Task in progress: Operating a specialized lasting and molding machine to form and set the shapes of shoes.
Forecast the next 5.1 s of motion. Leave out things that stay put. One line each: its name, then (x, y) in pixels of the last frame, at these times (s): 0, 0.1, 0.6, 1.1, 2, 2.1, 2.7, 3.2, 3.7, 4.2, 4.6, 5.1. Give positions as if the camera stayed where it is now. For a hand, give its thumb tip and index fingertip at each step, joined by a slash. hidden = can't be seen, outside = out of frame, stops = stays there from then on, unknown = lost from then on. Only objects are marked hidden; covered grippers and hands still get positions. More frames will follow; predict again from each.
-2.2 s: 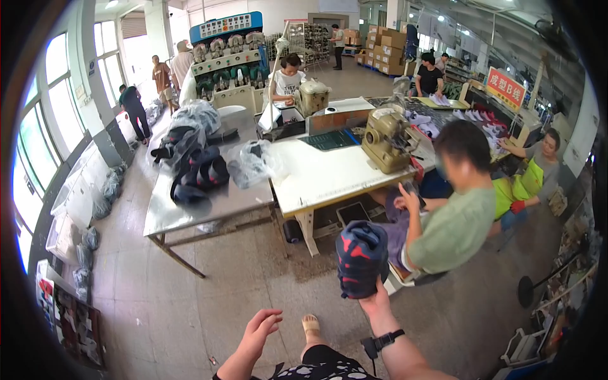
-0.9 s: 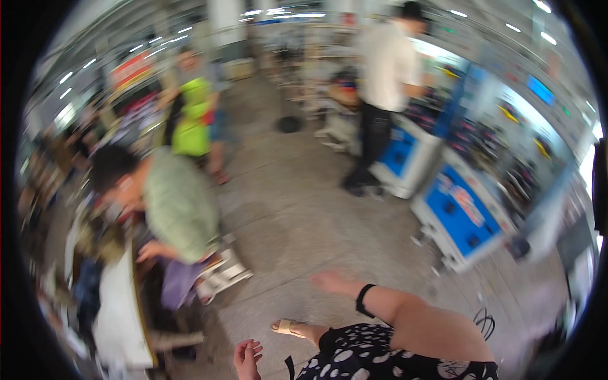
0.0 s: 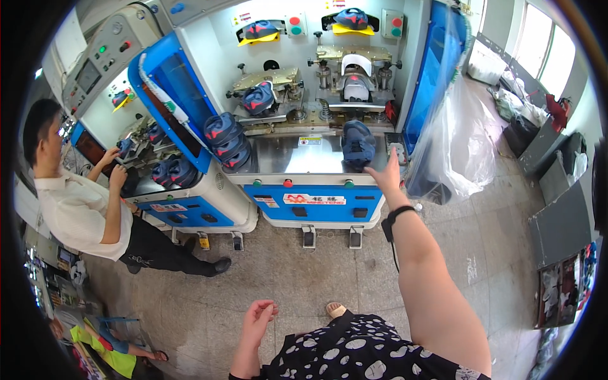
navy shoe upper with red heel: (357, 144) (357, 144) (289, 162) (204, 114) (223, 128) (225, 128) (226, 129) (225, 132) (206, 174) (215, 338) outside hidden
stack of molded navy shoe uppers: (227, 142) (227, 142) (227, 142) (227, 142) (237, 145) (238, 145) (235, 146) (229, 154) (218, 161) (195, 303) outside outside
navy shoe upper with red heel: (257, 98) (257, 98) (257, 98) (257, 98) (257, 98) (257, 98) (256, 133) (254, 149) (246, 162) (204, 248) outside hidden
left hand: (268, 307)/(270, 303) (263, 294)/(266, 291) (236, 200)/(233, 179) (209, 134)/(196, 124) (216, 129)/(213, 127) (217, 128)/(213, 127) (220, 131)/(213, 130) (220, 139)/(213, 136) (207, 183)/(191, 177) (195, 330)/(193, 317) outside unknown
right hand: (369, 166)/(395, 146) (362, 160)/(387, 134) (296, 180)/(306, 175) (255, 180)/(259, 183) (269, 152)/(276, 155) (271, 135)/(281, 135) (261, 153)/(273, 136) (259, 150)/(250, 153) (241, 163)/(234, 170) (186, 258)/(197, 272) outside unknown

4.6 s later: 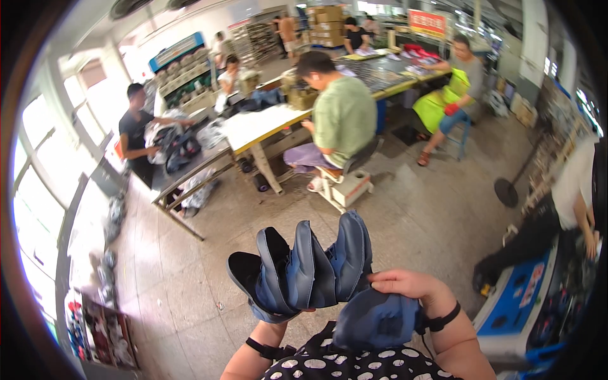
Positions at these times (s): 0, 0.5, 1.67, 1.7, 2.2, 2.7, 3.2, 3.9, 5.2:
navy shoe upper with red heel: (255, 288) (210, 256) (205, 149) (206, 145) (225, 133) (247, 123) (261, 95) (236, 150) (182, 138)
stack of molded navy shoe uppers: (315, 264) (247, 204) (219, 121) (220, 118) (237, 107) (258, 120) (273, 91) (281, 65) (271, 81)
navy shoe upper with red heel: (375, 321) (288, 197) (237, 115) (238, 113) (247, 104) (277, 111) stops
left hand: (300, 291)/(288, 257) (237, 223)/(233, 208) (214, 124)/(210, 115) (215, 120)/(212, 112) (218, 110)/(225, 110) (237, 103)/(236, 106) (244, 84)/(246, 86) (226, 129)/(227, 132) (231, 116)/(234, 120)
right hand: (371, 283)/(363, 285) (267, 165)/(256, 177) (229, 110)/(230, 109) (230, 108)/(230, 107) (242, 97)/(239, 91) (253, 109)/(253, 111) (271, 83)/(270, 86) (277, 62)/(282, 62) (255, 75)/(254, 79)

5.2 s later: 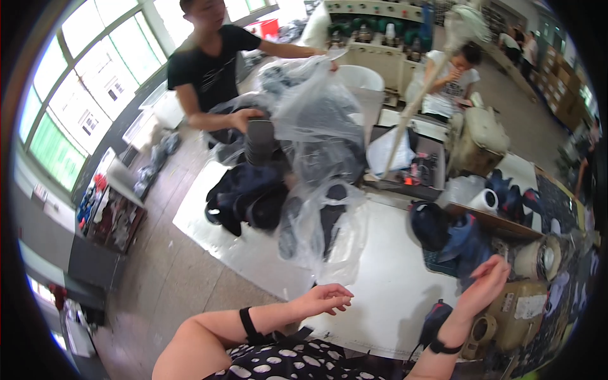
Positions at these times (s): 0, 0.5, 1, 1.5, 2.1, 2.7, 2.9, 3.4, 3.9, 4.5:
small bunch of navy shoe uppers: (225, 207) (225, 207) (225, 207) (231, 204) (233, 221) (222, 225) (220, 222) (191, 205) (195, 202) (218, 240)
nested bunch of navy shoe uppers: (266, 207) (266, 207) (266, 207) (266, 207) (266, 207) (266, 207) (266, 207) (264, 214) (262, 221) (205, 336)
left hand: (345, 298)/(349, 297) (268, 272)/(272, 275) (223, 246)/(225, 245) (208, 191)/(209, 183) (229, 194)/(233, 187) (197, 220)/(204, 223) (193, 230)/(201, 222) (171, 217)/(178, 207) (177, 215)/(182, 206) (196, 257)/(199, 245)
right hand: (503, 263)/(492, 265) (326, 312)/(328, 313) (217, 312)/(223, 305) (210, 306)/(212, 307) (207, 235)/(213, 236) (199, 237)/(203, 236) (196, 237)/(200, 236) (240, 193)/(254, 195) (246, 220)/(260, 219) (197, 341)/(209, 351)

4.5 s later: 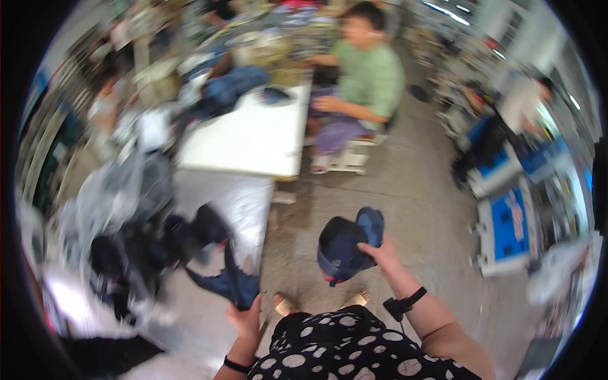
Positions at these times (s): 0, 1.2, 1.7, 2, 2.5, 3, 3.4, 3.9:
small bunch of navy shoe uppers: (230, 280) (511, 219) (532, 211) (539, 203) (541, 214) (538, 213) (541, 213) (538, 220)
nested bunch of navy shoe uppers: (348, 247) (519, 234) (549, 238) (546, 225) (546, 224) (544, 225) (544, 227) (541, 240)
left hand: (259, 296)/(242, 297) (510, 226)/(511, 220) (530, 216)/(532, 211) (536, 206)/(540, 203) (536, 205)/(541, 208) (534, 205)/(538, 206) (544, 216)/(541, 209) (538, 225)/(541, 223)
right hand: (359, 247)/(364, 236) (519, 232)/(513, 240) (539, 239)/(543, 240) (540, 227)/(540, 227) (541, 231)/(543, 228) (541, 229)/(542, 228) (540, 227)/(540, 227) (539, 240)/(536, 251)

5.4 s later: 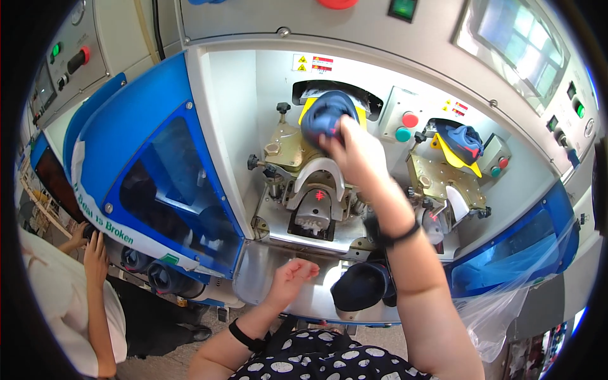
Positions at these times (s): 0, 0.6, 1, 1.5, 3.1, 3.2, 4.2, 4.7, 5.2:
navy shoe upper with red heel: (328, 118) (314, 215) stops
navy shoe upper with red heel: (463, 142) (463, 142) (463, 142) (463, 142) (463, 142) (463, 142) (463, 142) (462, 142) (442, 254)
navy shoe upper with red heel: hidden hidden hidden hidden (362, 261) (364, 254) (345, 101) stops
left hand: (313, 267)/(316, 266) (294, 235)/(307, 237) (294, 234)/(307, 236) (295, 236)/(306, 237) (331, 268)/(345, 262) (334, 269)/(349, 260) (251, 266)/(266, 258) (305, 277)/(321, 279) (395, 283)/(402, 290)
right hand: (326, 141)/(341, 134) (303, 245)/(322, 237) (303, 244)/(322, 238) (299, 243)/(317, 209) (397, 283)/(388, 280) (398, 279)/(390, 274) (373, 163)/(383, 153) (467, 153)/(480, 147) (437, 281)/(448, 277)

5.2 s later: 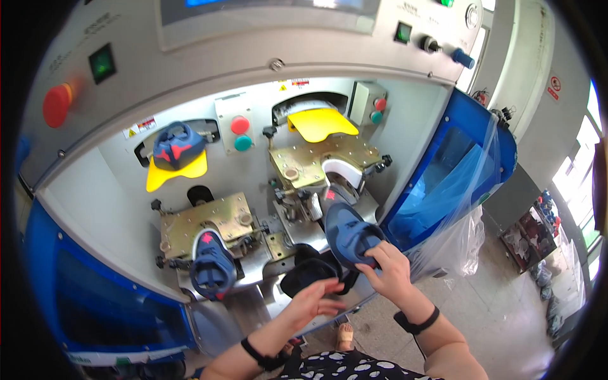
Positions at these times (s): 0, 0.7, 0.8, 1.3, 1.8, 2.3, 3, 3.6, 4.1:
navy shoe upper with red heel: (351, 233) (339, 209) (339, 208) (338, 208) (335, 210) (335, 211) (342, 215) stops
navy shoe upper with red heel: hidden hidden hidden hidden hidden hidden (305, 280) (311, 238) (329, 106)
left hand: (321, 283)/(336, 282) (329, 227)/(339, 232) (328, 226)/(338, 233) (327, 226)/(337, 233) (328, 231)/(337, 239) (328, 236)/(337, 243) (265, 289)/(269, 291) (295, 249)/(300, 237) (267, 274)/(277, 267)
right hand: (361, 262)/(370, 253) (348, 236)/(355, 229) (347, 236)/(354, 228) (344, 236)/(352, 228) (341, 233)/(338, 208) (339, 240)/(338, 214) (329, 291)/(325, 288) (341, 285)/(342, 271) (335, 110)/(340, 97)

